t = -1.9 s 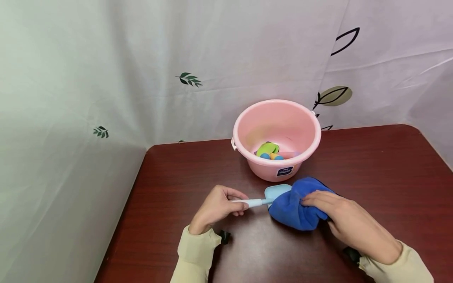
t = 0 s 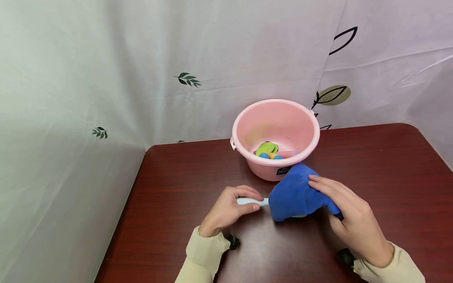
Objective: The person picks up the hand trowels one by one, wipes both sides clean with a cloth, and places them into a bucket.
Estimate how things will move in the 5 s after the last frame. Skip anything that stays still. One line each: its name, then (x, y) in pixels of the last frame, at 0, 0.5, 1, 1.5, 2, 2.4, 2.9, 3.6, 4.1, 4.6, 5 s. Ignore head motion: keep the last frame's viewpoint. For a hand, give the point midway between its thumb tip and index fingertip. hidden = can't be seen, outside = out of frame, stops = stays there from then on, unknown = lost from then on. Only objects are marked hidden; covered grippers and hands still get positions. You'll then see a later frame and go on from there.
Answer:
light blue hand trowel with white handle: (265, 202) (252, 202) (255, 200) (265, 199) (263, 197) (262, 196) (260, 194) (261, 195) (270, 202) (270, 200) (268, 195)
blue cloth: (299, 194) (283, 203) (287, 203) (296, 198) (300, 197) (300, 194) (302, 194) (318, 184) (296, 196) (299, 196) (308, 191)
left hand: (259, 206) (263, 205) (260, 203) (255, 201) (251, 200) (249, 199) (246, 198) (246, 199) (262, 204) (261, 201) (254, 197)
right hand: (322, 195) (299, 214) (305, 216) (312, 210) (315, 207) (319, 202) (325, 200) (338, 189) (306, 205) (305, 210) (315, 205)

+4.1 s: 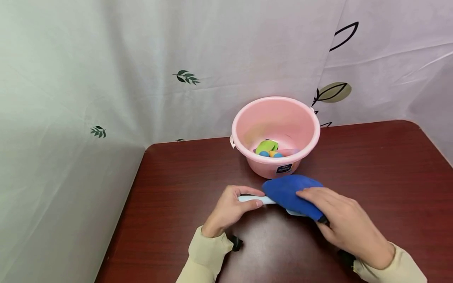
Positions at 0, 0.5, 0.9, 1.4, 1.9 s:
light blue hand trowel with white handle: (270, 200) (270, 198) (268, 194) (261, 193) hidden
blue cloth: (296, 195) (299, 194) (308, 189) (317, 187) hidden
left hand: (261, 202) (261, 200) (254, 196) (243, 195) unknown
right hand: (306, 203) (305, 208) (316, 203) (325, 201) unknown

